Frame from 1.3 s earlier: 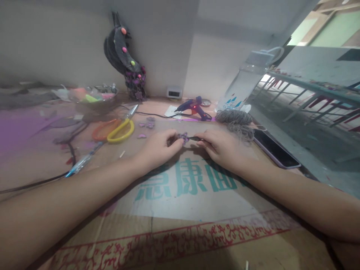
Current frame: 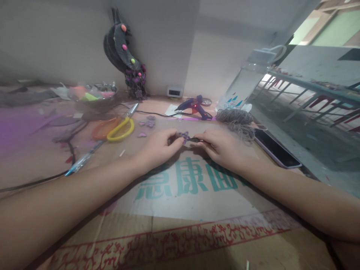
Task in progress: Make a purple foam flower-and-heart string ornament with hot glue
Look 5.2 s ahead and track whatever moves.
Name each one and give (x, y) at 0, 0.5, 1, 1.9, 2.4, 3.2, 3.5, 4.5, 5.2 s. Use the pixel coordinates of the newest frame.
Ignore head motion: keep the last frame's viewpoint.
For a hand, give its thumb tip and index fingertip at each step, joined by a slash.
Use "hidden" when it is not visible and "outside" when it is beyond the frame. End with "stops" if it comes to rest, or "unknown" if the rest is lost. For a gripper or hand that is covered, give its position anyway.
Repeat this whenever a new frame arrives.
purple foam flower-and-heart ornament: (184, 137) (185, 136) (184, 136) (185, 136) (187, 136) (189, 138) (191, 142) (192, 142) (192, 148)
small metal thread snips: (196, 140) (196, 138) (196, 139) (197, 137) (200, 138) (210, 153) (206, 151) stops
left hand: (184, 139)/(178, 147) (183, 138)/(178, 146) (184, 139)/(178, 147) (184, 139)/(180, 147) (185, 138)/(181, 146) (185, 139)/(182, 147) (188, 142)/(187, 146) (188, 140)/(186, 147) (191, 149)/(190, 151)
right hand: (198, 142)/(193, 139) (199, 142)/(193, 138) (199, 140)/(194, 137) (199, 142)/(194, 137) (197, 143)/(196, 135) (198, 149)/(198, 151) (199, 148)/(193, 146) (204, 145)/(197, 138) (200, 147)/(195, 149)

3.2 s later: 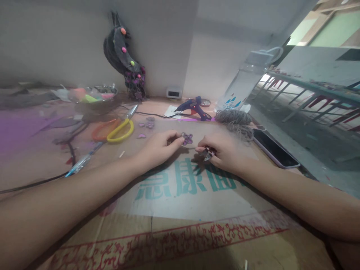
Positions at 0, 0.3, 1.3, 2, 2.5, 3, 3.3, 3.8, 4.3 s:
purple foam flower-and-heart ornament: (187, 139) (190, 143) (190, 143) (191, 149) (189, 143) (185, 137) stops
small metal thread snips: (208, 154) (205, 151) (207, 150) (206, 149) (206, 140) (196, 140) stops
left hand: (184, 140)/(181, 148) (187, 143)/(186, 146) (187, 141)/(185, 147) (189, 149)/(189, 151) (187, 145)/(187, 148) (184, 135)/(180, 144) (184, 136)/(181, 143) (188, 137)/(183, 144) (190, 137)/(184, 144)
right hand: (197, 149)/(197, 152) (198, 148)/(192, 146) (203, 146)/(195, 139) (199, 147)/(194, 150) (198, 142)/(196, 137) (198, 144)/(192, 138) (197, 144)/(191, 139) stops

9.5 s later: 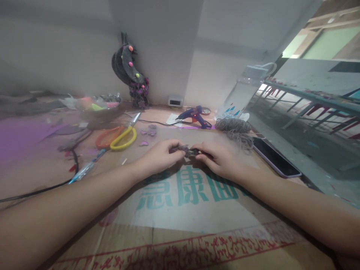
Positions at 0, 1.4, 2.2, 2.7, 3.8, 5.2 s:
purple foam flower-and-heart ornament: (185, 150) (191, 156) (147, 163) stops
small metal thread snips: (193, 151) (200, 145) (197, 143) (193, 157) hidden (209, 135)
left hand: (184, 153)/(185, 156) (188, 158)/(186, 163) (153, 146)/(149, 148) (191, 157)/(193, 159) (138, 129)/(141, 131) (147, 134)/(144, 133)
right hand: (197, 155)/(189, 150) (200, 149)/(194, 141) (198, 149)/(194, 141) (195, 162)/(185, 151) unknown

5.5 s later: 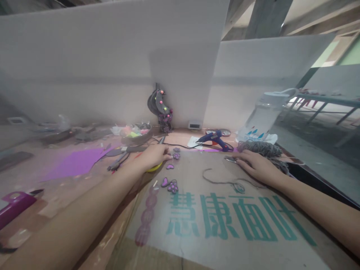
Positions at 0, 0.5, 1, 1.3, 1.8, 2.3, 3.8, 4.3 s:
small purple foam heart: (170, 167) (170, 167) (170, 167) (170, 167) (170, 167) (170, 167) (197, 166) (179, 177)
left hand: (171, 157)/(167, 157) (172, 152)/(168, 157) (172, 150)/(168, 157) (173, 154)/(169, 158) (171, 153)/(169, 155) (171, 154)/(167, 157) (199, 165)/(196, 168) (179, 186)/(174, 189)

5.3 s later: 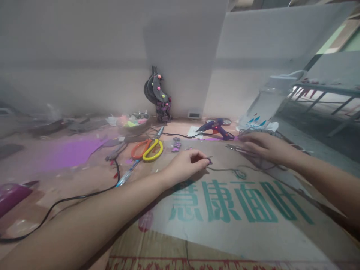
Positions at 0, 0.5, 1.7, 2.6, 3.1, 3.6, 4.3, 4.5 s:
blue hot glue gun: (214, 127) (214, 127) (239, 124) (241, 156) stops
small purple foam heart: (209, 160) (211, 164) (204, 155) stops
left hand: (212, 163)/(209, 166) (211, 165)/(209, 165) (202, 151)/(202, 159) stops
right hand: (245, 143)/(238, 141) (251, 146)/(244, 144) (229, 136)/(225, 131) (230, 162)/(231, 160) stops

